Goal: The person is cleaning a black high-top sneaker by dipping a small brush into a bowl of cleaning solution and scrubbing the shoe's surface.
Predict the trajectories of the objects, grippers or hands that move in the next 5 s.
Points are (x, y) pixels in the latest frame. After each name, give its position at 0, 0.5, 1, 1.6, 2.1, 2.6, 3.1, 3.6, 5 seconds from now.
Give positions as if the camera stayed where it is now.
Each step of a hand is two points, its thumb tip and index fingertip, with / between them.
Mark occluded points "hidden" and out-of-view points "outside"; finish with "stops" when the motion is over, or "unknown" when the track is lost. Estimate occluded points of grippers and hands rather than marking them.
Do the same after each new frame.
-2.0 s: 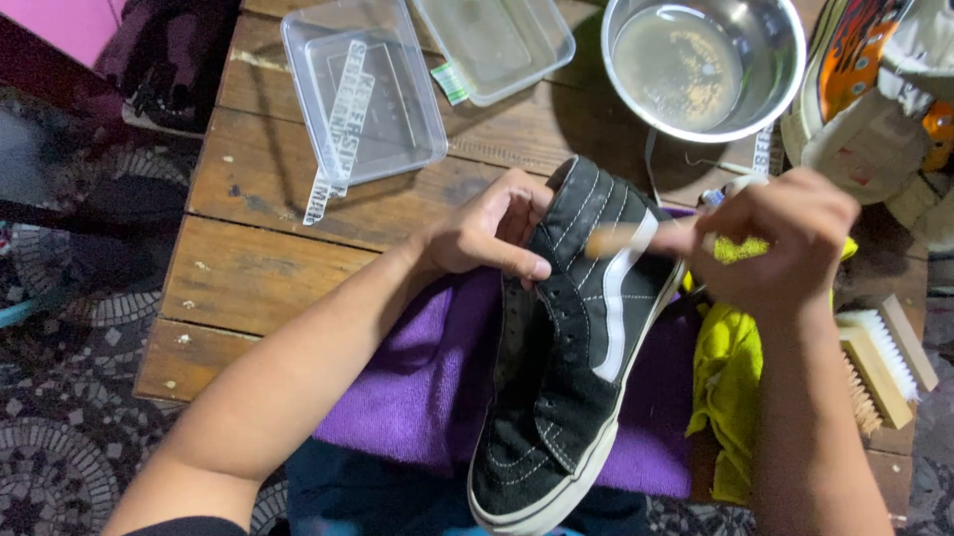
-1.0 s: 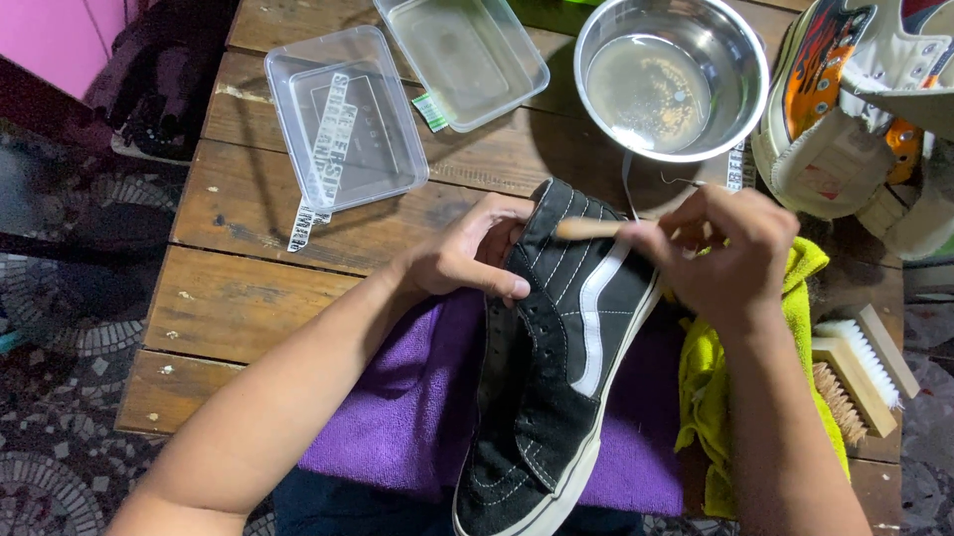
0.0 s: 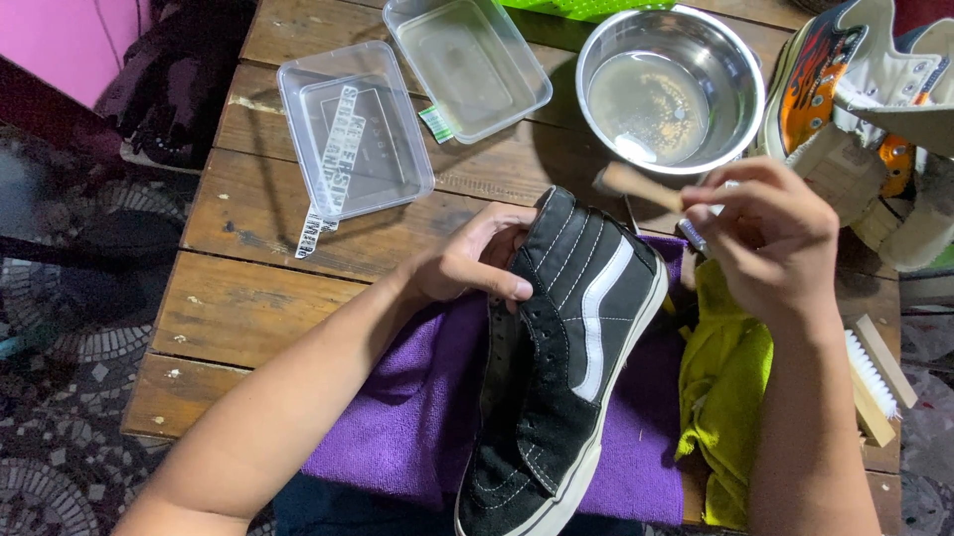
wooden toothbrush: (674, 199) (692, 148) (685, 149) (695, 154) (718, 175) (689, 197) (651, 221) (647, 214) (631, 227)
left hand: (529, 292)/(558, 231) (544, 211)/(553, 254) (550, 221)/(556, 253) (553, 218)/(567, 245) (560, 230)/(570, 247) (552, 242)/(565, 250) (551, 248)/(522, 256) (549, 248)/(547, 257) (548, 246)/(584, 229)
right hand: (685, 210)/(685, 199) (723, 165)/(702, 154) (717, 172)/(693, 159) (727, 178)/(698, 163) (725, 179)/(744, 187) (695, 193)/(724, 216) (651, 216)/(680, 232) (649, 210)/(674, 223) (638, 223)/(667, 247)

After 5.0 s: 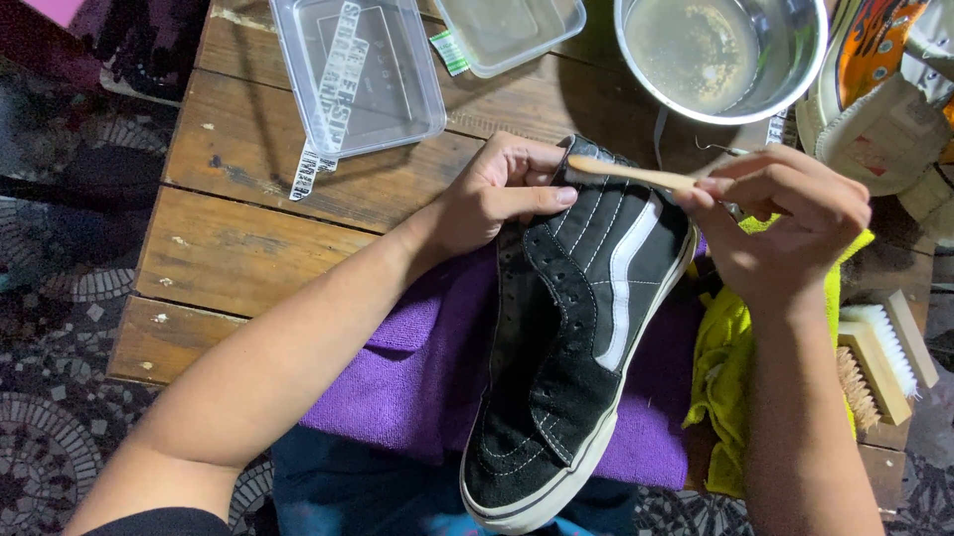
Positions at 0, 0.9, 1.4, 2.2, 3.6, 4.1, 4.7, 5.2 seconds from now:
wooden toothbrush: (668, 180) (691, 174) (685, 190) (715, 189) (687, 208) (719, 191) (716, 192) (700, 194)
left hand: (575, 196)/(616, 180) (573, 195)/(561, 212) (571, 197)/(592, 200) (573, 196)/(598, 195) (569, 192)/(604, 185) (571, 194)/(604, 190) (569, 192)/(600, 189) (567, 191)/(603, 181)
right hand: (677, 176)/(706, 205) (700, 170)/(729, 196) (691, 185)/(735, 218) (721, 184)/(763, 210) (694, 215)/(728, 227) (720, 192)/(764, 212) (715, 189)/(762, 212) (701, 194)/(741, 209)

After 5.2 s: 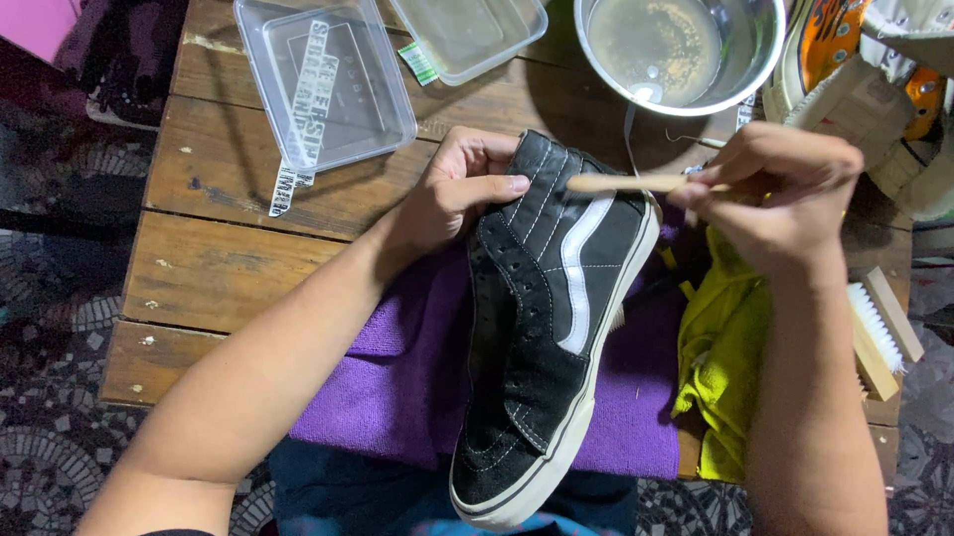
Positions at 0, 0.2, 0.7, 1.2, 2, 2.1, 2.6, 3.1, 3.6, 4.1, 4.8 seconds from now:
wooden toothbrush: (666, 183) (655, 207) (700, 177) (667, 198) (684, 181) (678, 175) (656, 156) (652, 162) (656, 162) (652, 166) (639, 207)
right hand: (667, 183)/(707, 195) (657, 213)/(683, 206) (702, 170)/(749, 197) (679, 202)/(704, 205) (681, 175)/(724, 180) (670, 168)/(716, 176) (651, 157)/(693, 141) (643, 167)/(686, 149) (648, 163)/(693, 151) (637, 177)/(686, 161) (637, 201)/(677, 203)

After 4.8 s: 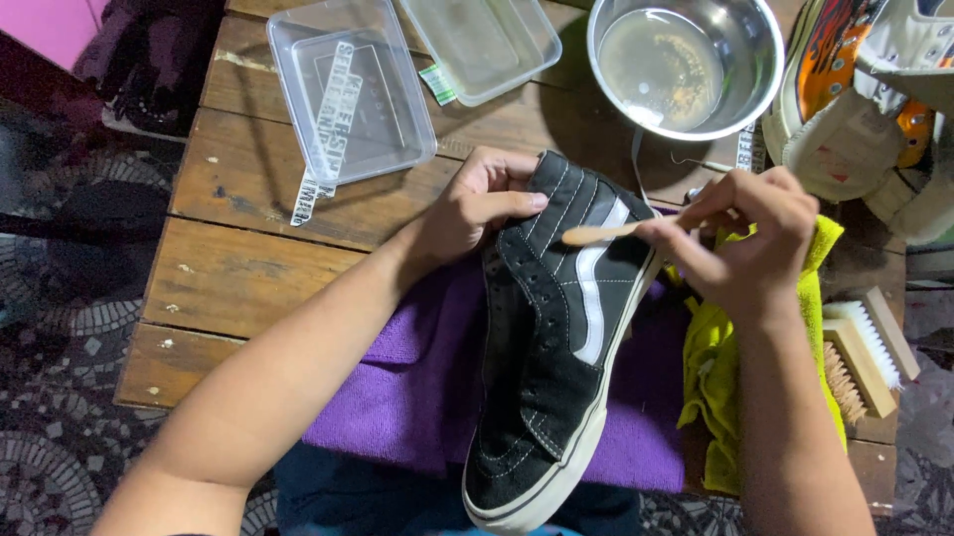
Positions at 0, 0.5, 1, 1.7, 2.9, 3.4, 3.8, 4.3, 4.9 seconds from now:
wooden toothbrush: (648, 225) (643, 226) (657, 215) (678, 208) (611, 257) (639, 218) (637, 255) (630, 247) (676, 234)
right hand: (647, 219)/(684, 222) (641, 221)/(681, 221) (649, 210)/(697, 213) (673, 197)/(726, 215) (608, 261)/(659, 254) (629, 208)/(693, 219) (628, 252)/(667, 254) (622, 243)/(675, 247) (671, 225)/(730, 234)

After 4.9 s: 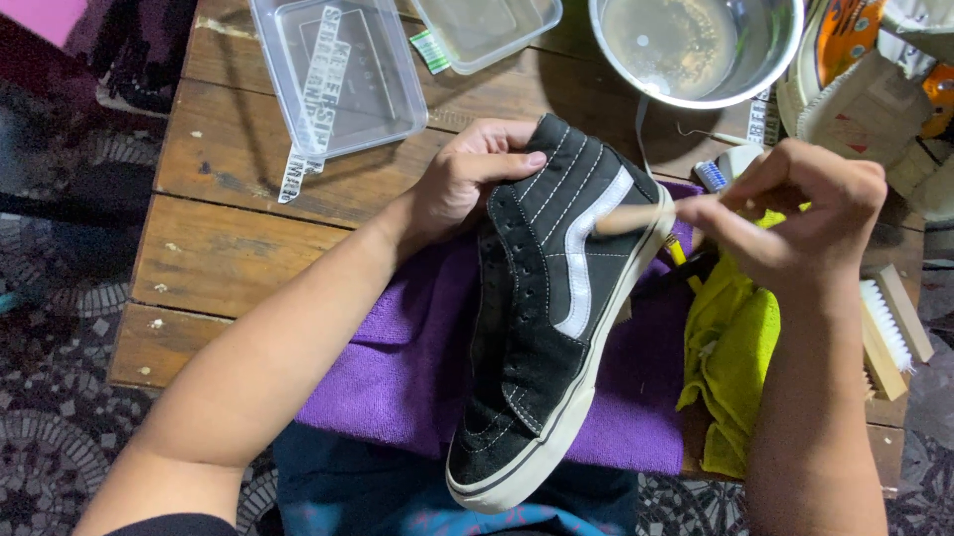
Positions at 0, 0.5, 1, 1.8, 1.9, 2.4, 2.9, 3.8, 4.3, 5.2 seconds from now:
wooden toothbrush: (678, 210) (677, 220) (640, 261) (652, 153) (616, 222) (735, 72) (731, 79) (756, 90) (750, 103) (749, 107)
left hand: (544, 159)/(578, 161) (543, 159)/(581, 161) (541, 161)/(571, 167) (538, 155)/(573, 158) (538, 161)/(559, 172) (547, 196)/(573, 174) (545, 205)/(568, 180) (548, 204)/(578, 173) stops
right hand: (673, 200)/(736, 210) (671, 215)/(731, 215) (633, 262)/(688, 264) (652, 139)/(717, 171) (601, 224)/(671, 226) (748, 82)/(767, 103) (742, 87)/(765, 117) (771, 99)/(798, 114) (767, 111)/(793, 126) (766, 113)/(792, 129)

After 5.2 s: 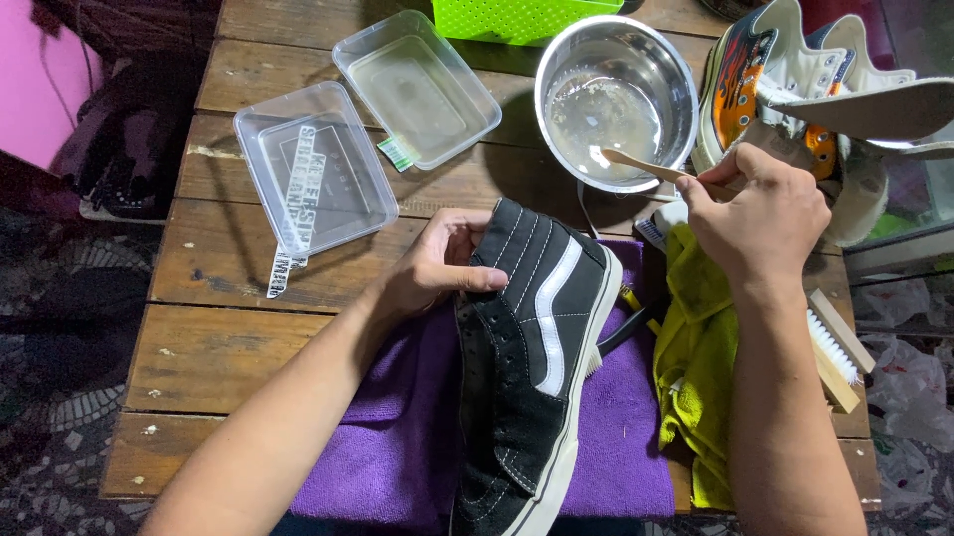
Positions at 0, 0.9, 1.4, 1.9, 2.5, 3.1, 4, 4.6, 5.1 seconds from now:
wooden toothbrush: (668, 174) (680, 152) (658, 172) (662, 161) (599, 208) (559, 221) (586, 185) (571, 223) (570, 237)
left hand: (508, 280)/(532, 249) (508, 281)/(526, 255) (508, 280)/(528, 252) (504, 280)/(521, 251) (492, 300)/(523, 256) (493, 301)/(497, 252) (485, 299)/(488, 227) (489, 299)/(516, 256) (486, 291)/(510, 240)
right hand: (682, 178)/(705, 189) (699, 159)/(723, 170) (668, 166)/(697, 186) (677, 158)/(703, 172) (592, 203)/(622, 203) (545, 225)/(581, 211) (572, 184)/(624, 172) (559, 228)/(605, 211) (562, 238)/(606, 222)

